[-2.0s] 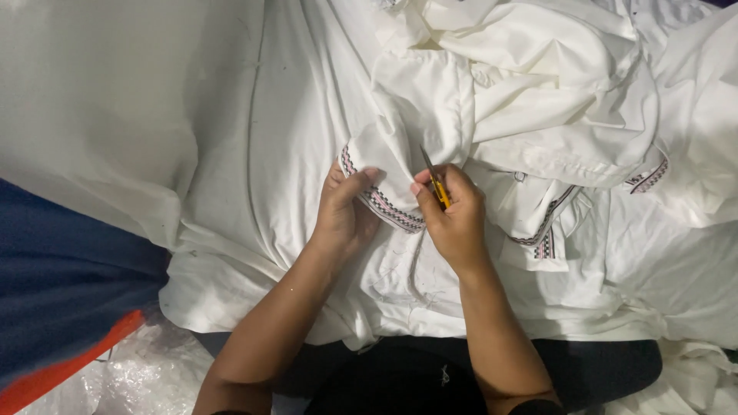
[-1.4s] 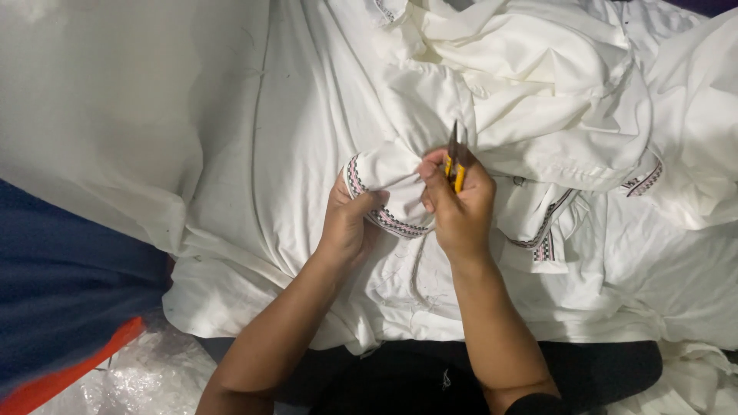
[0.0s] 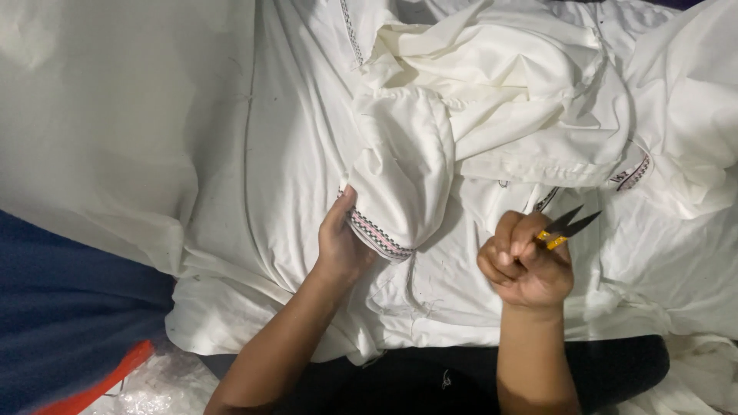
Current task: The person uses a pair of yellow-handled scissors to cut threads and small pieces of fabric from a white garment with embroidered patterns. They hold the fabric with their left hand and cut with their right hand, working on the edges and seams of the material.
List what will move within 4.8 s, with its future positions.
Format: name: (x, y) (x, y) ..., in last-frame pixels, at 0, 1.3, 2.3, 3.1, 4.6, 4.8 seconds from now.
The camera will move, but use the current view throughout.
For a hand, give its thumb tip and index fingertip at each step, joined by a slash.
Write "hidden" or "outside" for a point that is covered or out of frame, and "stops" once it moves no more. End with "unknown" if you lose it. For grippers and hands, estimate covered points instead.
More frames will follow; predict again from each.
yellow-handled thread scissors: (562, 231) hidden (508, 178) (557, 153) (569, 167) (565, 167)
white garment with embroidered trim: (473, 121) (529, 67) (487, 176) (486, 172) (506, 153) (502, 154)
left hand: (344, 180)/(379, 169) (301, 121)/(328, 61) (361, 244)/(338, 210) (385, 212)/(388, 186) (468, 131)/(463, 126) (455, 156)/(453, 159)

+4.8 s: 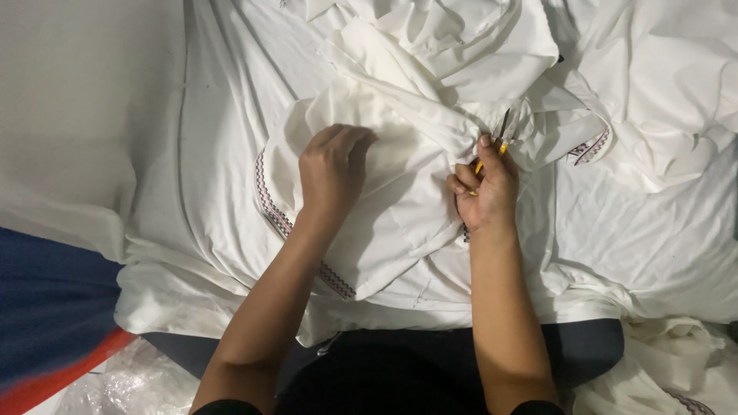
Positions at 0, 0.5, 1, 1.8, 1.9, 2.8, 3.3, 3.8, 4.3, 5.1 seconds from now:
yellow-handled thread scissors: (497, 143) (496, 146) (499, 144) (502, 143) (503, 144) (388, 144) (430, 145) (370, 169) (370, 166) (391, 166)
white garment with embroidered trim: (432, 133) (431, 135) (431, 132) (429, 135) (431, 134) (411, 137) (395, 140) stops
left hand: (375, 137)/(373, 140) (361, 161)/(365, 127) (352, 230)/(352, 227) (331, 137)/(328, 141) (313, 157)/(312, 162) (311, 163)/(320, 167) (350, 164)/(353, 140) (342, 166)/(348, 136) (343, 168)/(352, 139) (351, 211)/(358, 192)
right hand: (483, 137)/(485, 157) (484, 140)/(484, 159) (486, 139)/(484, 150) (487, 142)/(484, 149) (488, 143)/(484, 148) (388, 145)/(383, 136) (400, 150)/(415, 126) (380, 170)/(369, 181) (378, 166)/(369, 175) (397, 165)/(385, 174)

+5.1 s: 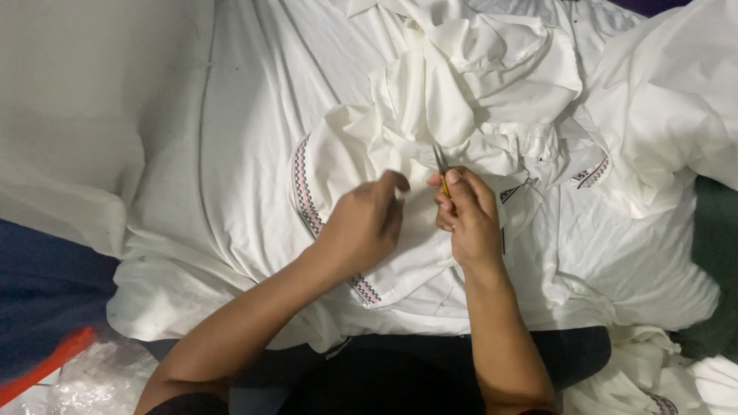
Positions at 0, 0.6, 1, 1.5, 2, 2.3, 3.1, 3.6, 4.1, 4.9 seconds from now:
yellow-handled thread scissors: (442, 173) (382, 170) (397, 182) (362, 151) (365, 142) (366, 137) (361, 161) (405, 203) (408, 239) (323, 342)
white garment with embroidered trim: (447, 148) (447, 148) (438, 149) (438, 148) (439, 147) (439, 147) (438, 148) (436, 147) (431, 147) (430, 144)
left hand: (401, 214)/(408, 196) (323, 146)/(284, 107) (302, 150)/(297, 119) (314, 155)/(323, 126) (306, 155)/(315, 124) (308, 158)/(318, 126) (304, 155)/(311, 125) (307, 152)/(309, 120) (313, 146)/(305, 120) (304, 138)/(299, 117)
right hand: (451, 173)/(431, 179) (363, 183)/(371, 165) (372, 182)/(375, 192) (342, 149)/(346, 144) (326, 213)/(332, 227) (340, 150)/(358, 130) (343, 148)/(347, 152) (374, 208)/(388, 201) (382, 225)/(383, 226) (333, 330)/(324, 324)

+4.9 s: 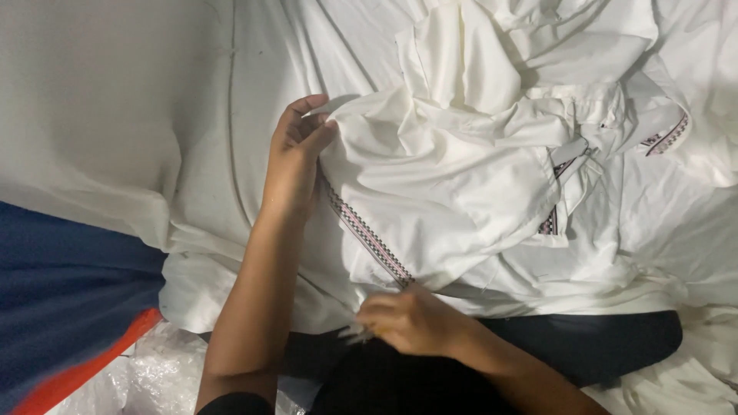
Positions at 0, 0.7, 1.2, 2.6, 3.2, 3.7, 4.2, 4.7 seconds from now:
yellow-handled thread scissors: (363, 331) (431, 304) (447, 204) (499, 206) (473, 216) (502, 204) (454, 215) (436, 203)
left hand: (333, 124)/(326, 102) (348, 147)/(340, 103) (381, 178)/(389, 157) (409, 216)/(411, 195) (441, 283)/(425, 280) (427, 226)/(431, 201) (366, 165)/(340, 136) (340, 128)/(341, 128)
right hand: (373, 319)/(364, 314) (417, 293)/(424, 296) (436, 205)/(438, 206) (473, 205)/(471, 215) (458, 208)/(463, 206) (488, 200)/(483, 208) (437, 200)/(440, 191) (433, 190)/(429, 192)

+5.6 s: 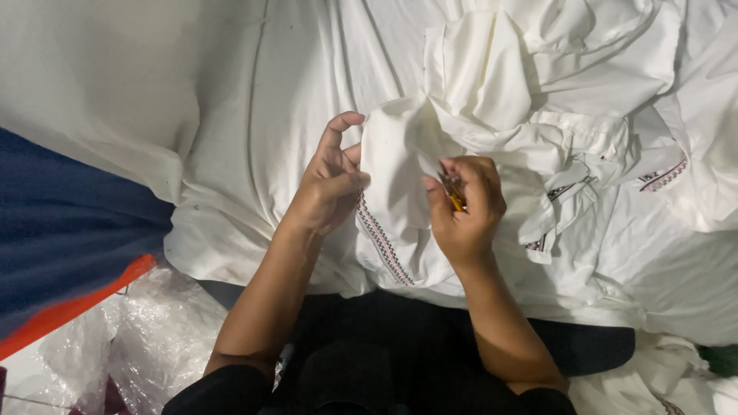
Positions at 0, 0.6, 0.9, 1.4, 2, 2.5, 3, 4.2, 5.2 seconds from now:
yellow-handled thread scissors: (451, 191) (512, 151) (464, 189) (581, 143) (546, 196) (523, 210) (513, 225) (492, 249) (587, 216)
white garment with embroidered trim: (487, 136) (500, 136) (504, 136) (526, 117) (482, 135) (488, 141) stops
left hand: (369, 183)/(359, 122) (422, 208)/(421, 180) (425, 208)/(421, 170) (372, 95)/(381, 70) (373, 149)/(376, 133) (466, 171)/(464, 175) (481, 193)/(469, 179) (444, 243)/(442, 234) (433, 195)/(420, 147)
right hand: (429, 173)/(447, 166) (478, 146)/(473, 152) (455, 178)/(463, 166) (554, 131)/(563, 133) (520, 195)/(513, 192) (499, 205)/(491, 199) (499, 213)/(491, 223) (475, 223)/(480, 220) (563, 205)/(560, 207)

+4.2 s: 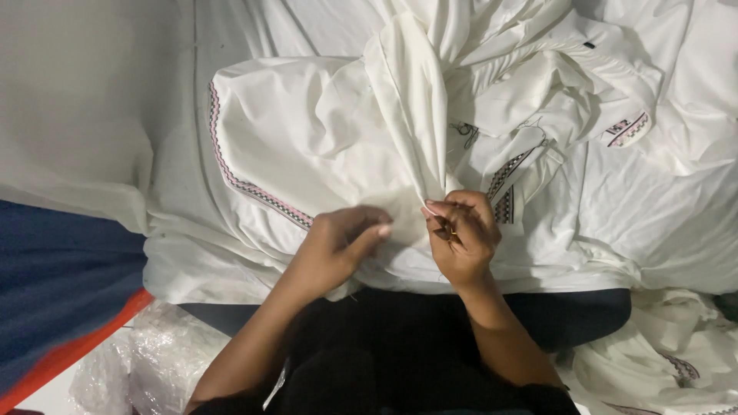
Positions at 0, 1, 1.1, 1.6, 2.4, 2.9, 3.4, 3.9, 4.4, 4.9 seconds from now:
yellow-handled thread scissors: (445, 231) (536, 181) (509, 181) (461, 171) (508, 226) (465, 242) (475, 213) (449, 222) stops
left hand: (391, 232)/(392, 223) (385, 186)/(362, 140) (386, 188)/(372, 145) (412, 185)/(380, 146) (414, 226)/(412, 203) (402, 206)/(377, 172) (426, 213)/(423, 205) (426, 208)/(431, 202) stops
right hand: (425, 207)/(428, 203) (510, 174)/(509, 177) (489, 172)/(491, 172) (430, 167)/(443, 154) (483, 229)/(478, 236) (436, 228)/(441, 226) (464, 221)/(450, 209) (444, 236)/(452, 211) (443, 236)/(451, 215) (450, 232)/(453, 217)

